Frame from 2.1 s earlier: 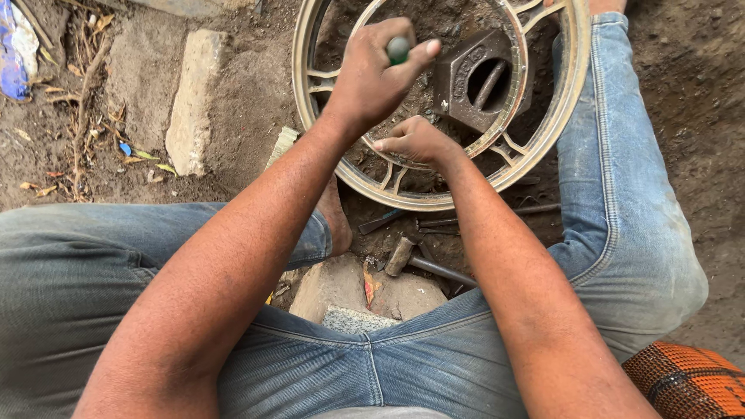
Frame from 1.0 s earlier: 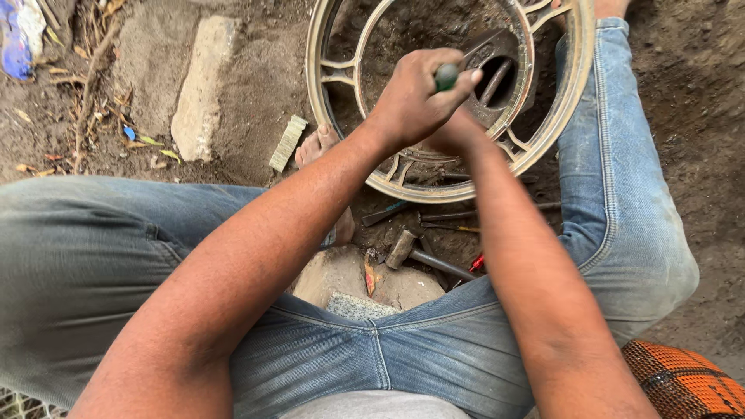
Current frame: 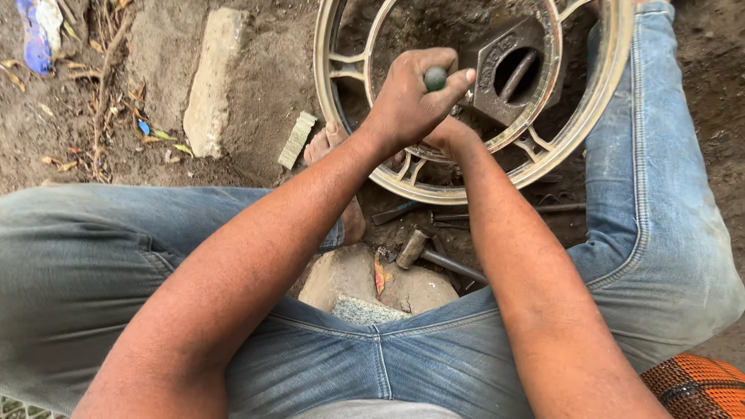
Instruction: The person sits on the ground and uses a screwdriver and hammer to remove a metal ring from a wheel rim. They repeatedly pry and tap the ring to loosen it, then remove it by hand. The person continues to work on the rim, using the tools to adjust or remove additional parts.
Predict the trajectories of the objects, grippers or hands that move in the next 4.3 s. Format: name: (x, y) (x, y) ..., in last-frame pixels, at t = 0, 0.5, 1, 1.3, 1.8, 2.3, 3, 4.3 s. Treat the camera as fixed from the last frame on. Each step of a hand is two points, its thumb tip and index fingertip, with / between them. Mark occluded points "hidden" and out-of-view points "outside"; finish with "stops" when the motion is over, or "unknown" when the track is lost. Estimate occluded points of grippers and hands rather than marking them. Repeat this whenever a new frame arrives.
green-handled screwdriver: (434, 80) (445, 78) (403, 64) (437, 58) (459, 92) (435, 49) outside outside
small metal magnet piece: hidden hidden hidden (524, 59) (486, 25) outside hidden hidden
left hand: (469, 72)/(430, 94) (481, 70)/(444, 93) outside (472, 51)/(454, 67) (478, 23)/(502, 15) outside outside (382, 78)/(389, 82)
right hand: (396, 119)/(397, 115) (408, 82)/(398, 87) (441, 47)/(442, 40) (521, 64)/(524, 43) (485, 24)/(493, 23) (437, 49)/(486, 10) (735, 1)/(687, 7) outside

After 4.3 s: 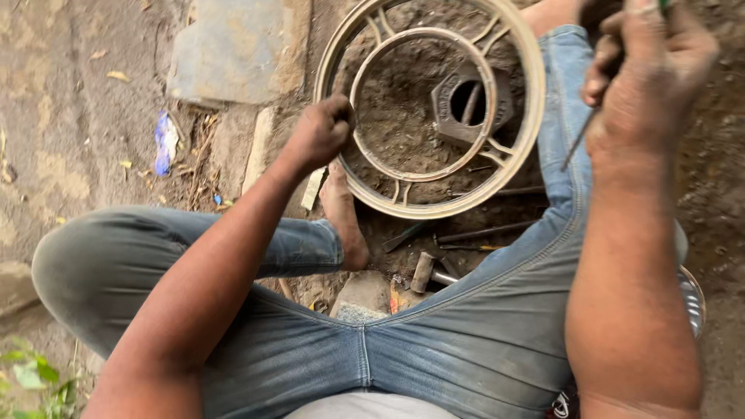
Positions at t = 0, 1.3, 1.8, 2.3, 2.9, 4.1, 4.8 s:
green-handled screwdriver: (617, 76) hidden hidden (591, 114) (470, 75) (412, 105) (412, 100)
left hand: (342, 119)/(348, 121) (314, 161)/(326, 158) (318, 161)/(328, 151) (326, 163)/(316, 159) (326, 141)/(314, 135) (431, 111)/(416, 100) (432, 105)/(421, 81)

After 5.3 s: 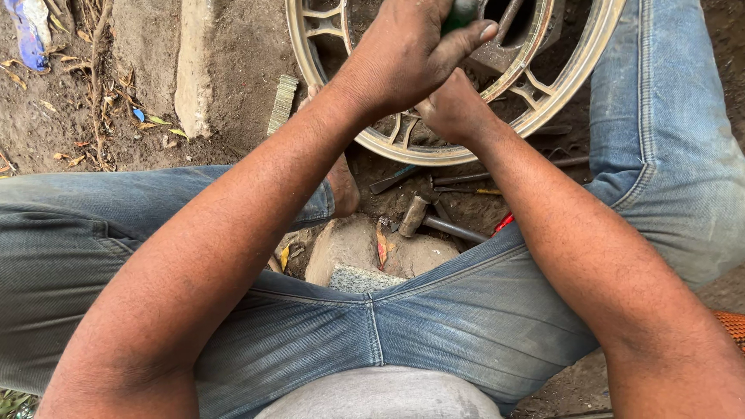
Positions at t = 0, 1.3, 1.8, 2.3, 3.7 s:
green-handled screwdriver: (458, 16) (413, 27) (403, 6) hidden (588, 20)
left hand: (486, 35)/(468, 13) (426, 37)/(420, 29) (425, 15)/(413, 6) unknown
right hand: (414, 96)/(409, 82) (414, 72)/(412, 85) (396, 93)/(396, 93) outside (554, 12)/(540, 29)

